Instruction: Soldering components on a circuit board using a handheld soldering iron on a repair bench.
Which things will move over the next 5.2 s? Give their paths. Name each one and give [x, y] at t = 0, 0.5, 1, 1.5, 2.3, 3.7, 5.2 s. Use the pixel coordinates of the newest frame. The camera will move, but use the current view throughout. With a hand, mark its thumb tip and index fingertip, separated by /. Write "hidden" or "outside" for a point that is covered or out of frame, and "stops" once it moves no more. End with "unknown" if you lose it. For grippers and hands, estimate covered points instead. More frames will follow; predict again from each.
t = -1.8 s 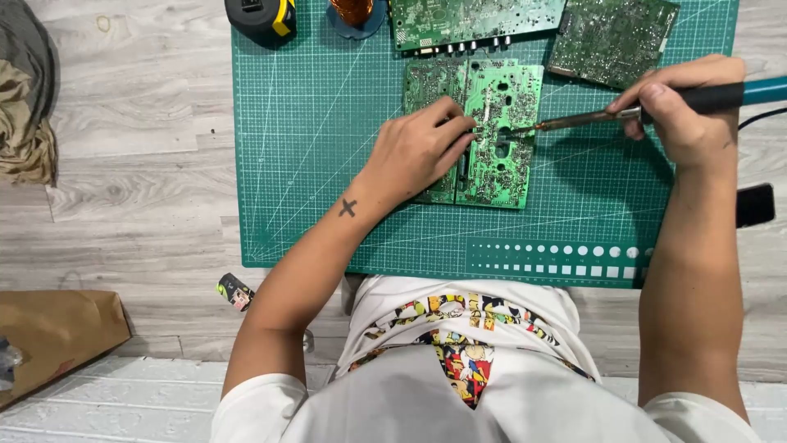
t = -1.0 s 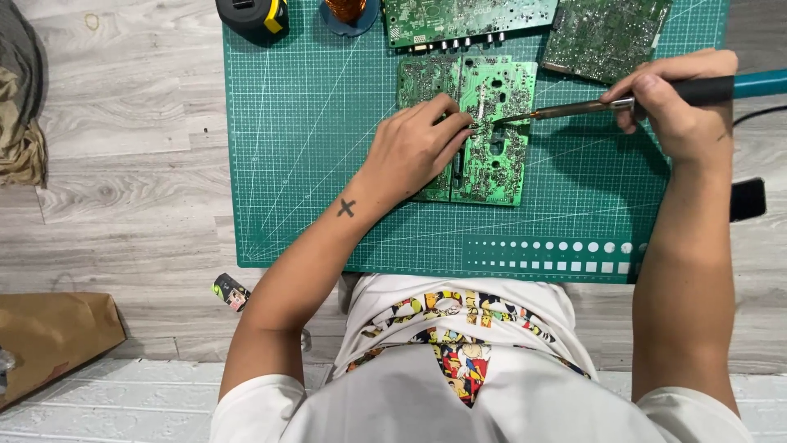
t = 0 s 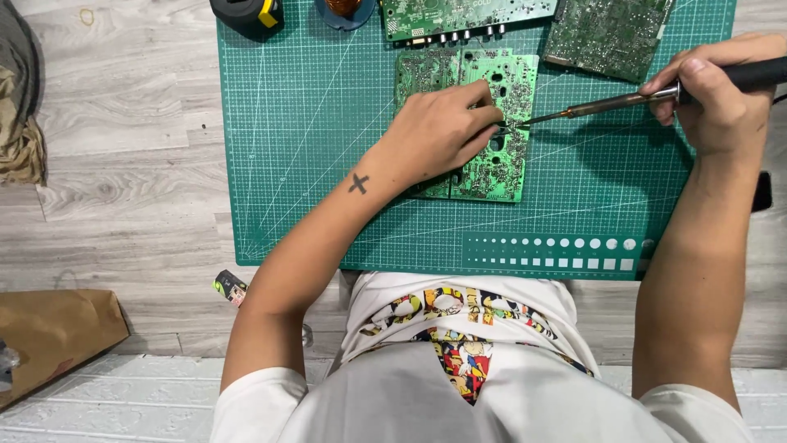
soldering iron with teal and black handle: [676, 91] [669, 93] [668, 94] [669, 94] [669, 95] [665, 95] [621, 95]
bright green circuit board with slots: [464, 126] [464, 126] [464, 126] [464, 126] [464, 126] [463, 127] [473, 163]
left hand: [496, 127]/[489, 122] [494, 129]/[493, 118] [493, 128]/[492, 114] [493, 127]/[493, 113] [492, 127]/[490, 114] [489, 136]/[467, 134] [404, 132]/[421, 131]
right hand: [678, 59]/[652, 81] [668, 63]/[646, 81] [671, 63]/[649, 82] [668, 64]/[647, 85] [667, 65]/[644, 84] [663, 68]/[641, 84] [617, 70]/[593, 82]

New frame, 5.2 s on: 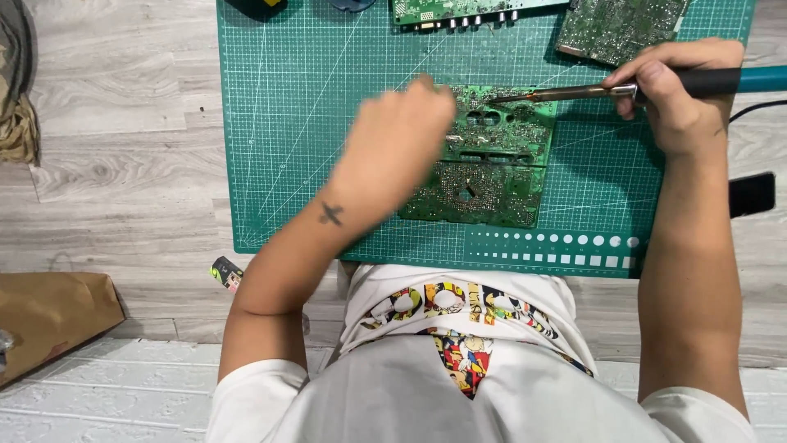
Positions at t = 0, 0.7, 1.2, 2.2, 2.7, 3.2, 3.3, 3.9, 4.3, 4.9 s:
soldering iron with teal and black handle: [637, 89] [624, 91] [618, 91] stops
thin metal tweezers: hidden [449, 98] [450, 100] [451, 102] [451, 101] [451, 101] [452, 101] [453, 99] [454, 99] [430, 92]
left hand: [410, 120]/[428, 120] [448, 102]/[442, 93] [451, 105]/[445, 96] [449, 105]/[445, 95] [451, 107]/[447, 95] [449, 107]/[446, 95] [451, 107]/[447, 95] [451, 102]/[445, 96] [454, 100]/[448, 97] [435, 97]/[429, 91]
right hand: [635, 61]/[608, 74] [615, 68]/[595, 78] [612, 76]/[594, 80] [608, 78]/[591, 82] stops

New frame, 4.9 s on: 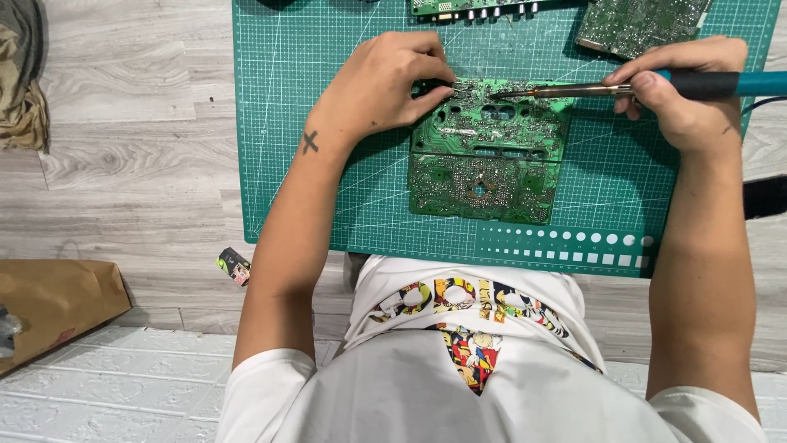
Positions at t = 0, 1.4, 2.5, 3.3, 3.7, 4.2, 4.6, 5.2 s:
soldering iron with teal and black handle: [635, 87] [622, 84] [619, 84] [618, 83] [620, 81] [618, 81] [715, 81] [652, 135]
thin metal tweezers: [448, 84] [452, 75] [454, 76] [454, 76] [454, 76] [453, 76] [436, 72] [476, 145]
left hand: [452, 89]/[447, 82] [452, 78]/[449, 71] [455, 78]/[447, 75] [454, 78]/[446, 74] [454, 77]/[446, 73] [452, 77]/[447, 73] [447, 79]/[438, 69] [470, 148]/[449, 144]
right hand: [629, 76]/[611, 76] [616, 71]/[597, 70] [615, 73]/[596, 72] [613, 68]/[592, 71] [614, 69]/[596, 70] [614, 68]/[595, 70] [732, 58]/[683, 65] [643, 116]/[620, 127]

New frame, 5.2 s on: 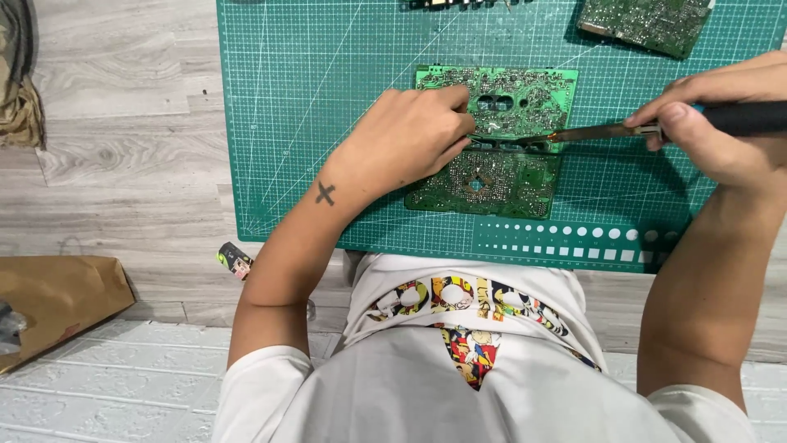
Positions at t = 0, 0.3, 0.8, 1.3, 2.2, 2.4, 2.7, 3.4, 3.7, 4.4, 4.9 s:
soldering iron with teal and black handle: [660, 126] [634, 111] [679, 99] [646, 112] [671, 105] [670, 94] [651, 95] [647, 91] [642, 89] [668, 85] [655, 89]
bright green circuit board with slots: [488, 143] [485, 116] [475, 96] [473, 97] [473, 97] [473, 96] [475, 90] [473, 82] stops
thin metal tweezers: [473, 138] [460, 121] [434, 90] [456, 132] [447, 139] [449, 135] [448, 125] [447, 117] [444, 115] [422, 70] [460, 93]
left hand: [466, 141]/[444, 137] [461, 111]/[433, 120] [434, 94]/[427, 81] [462, 137]/[453, 126] [448, 139]/[441, 140] [447, 136]/[437, 139] [446, 126]/[431, 128] [448, 118]/[433, 115] [446, 121]/[436, 112] [430, 69]/[419, 55] [458, 94]/[450, 87]
right hand: [650, 106]/[626, 117] [625, 96]/[610, 98] [683, 75]/[651, 85] [637, 92]/[618, 101] [669, 84]/[641, 92] [669, 66]/[640, 79] [646, 71]/[625, 80] [644, 73]/[618, 77] [640, 73]/[614, 77] [672, 60]/[638, 67] [653, 61]/[625, 75]

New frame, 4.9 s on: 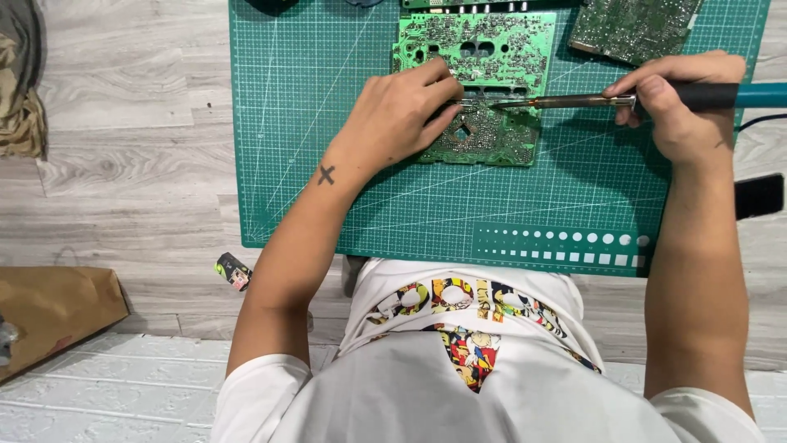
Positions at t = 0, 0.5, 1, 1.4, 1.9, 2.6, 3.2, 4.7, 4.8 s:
soldering iron with teal and black handle: [638, 100] [633, 100] [630, 100] [636, 100] [630, 103] [650, 102] [655, 97] [625, 94] [633, 95]
bright green circuit board with slots: [471, 90] [471, 90] [471, 90] [471, 90] [471, 90] [471, 90] [471, 89] [477, 132] [476, 125]
thin metal tweezers: [459, 102] [459, 104] [462, 105] [462, 104] [465, 105] [465, 106] [448, 89] hidden hidden
left hand: [457, 103]/[449, 97] [459, 105]/[451, 98] [461, 104]/[453, 98] [461, 104]/[453, 98] [464, 106]/[455, 97] [462, 105]/[454, 99] [450, 95]/[437, 93] [461, 115]/[436, 129] [454, 106]/[435, 124]
right hand: [635, 74]/[610, 87] [631, 76]/[606, 89] [625, 77]/[603, 90] [633, 79]/[610, 91] [625, 83]/[604, 92] [643, 79]/[623, 90] [656, 72]/[627, 84] [624, 87]/[596, 83] [632, 79]/[606, 82]

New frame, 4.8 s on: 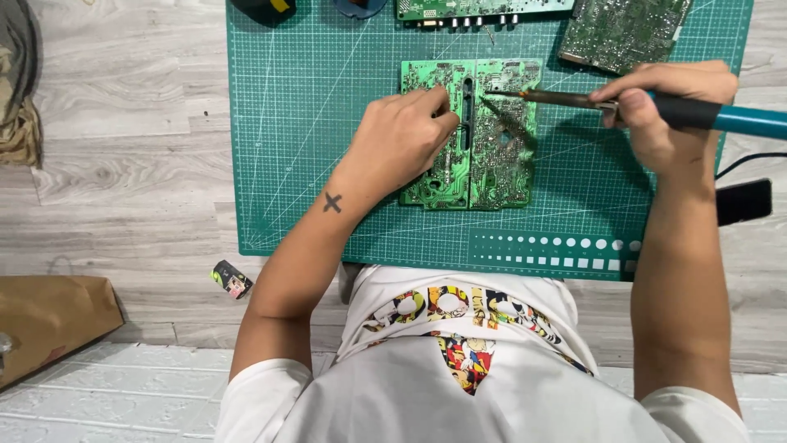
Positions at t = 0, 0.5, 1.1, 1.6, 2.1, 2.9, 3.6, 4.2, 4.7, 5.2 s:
soldering iron with teal and black handle: [620, 106] [642, 95] [635, 94] [635, 96] [633, 98] [631, 96] [632, 93] [620, 93] [591, 100] [591, 100]
thin metal tweezers: hidden [446, 99] [466, 102] [468, 101] [466, 102] [444, 100] [458, 88] [427, 93] stops
left hand: [448, 116]/[429, 133] [445, 101]/[437, 93] [459, 104]/[462, 92] [458, 104]/[463, 91] [459, 103]/[461, 94] [441, 101]/[440, 90] [451, 89]/[446, 81] [420, 92]/[424, 88] [423, 101]/[425, 90] [422, 100]/[424, 93]
right hand: [618, 91]/[595, 93] [646, 65]/[615, 81] [635, 65]/[605, 82] [635, 69]/[605, 85] [633, 74]/[605, 84] [632, 70]/[603, 83] [631, 67]/[603, 80] [622, 68]/[590, 82] [587, 81]/[566, 89] [589, 82]/[566, 90]

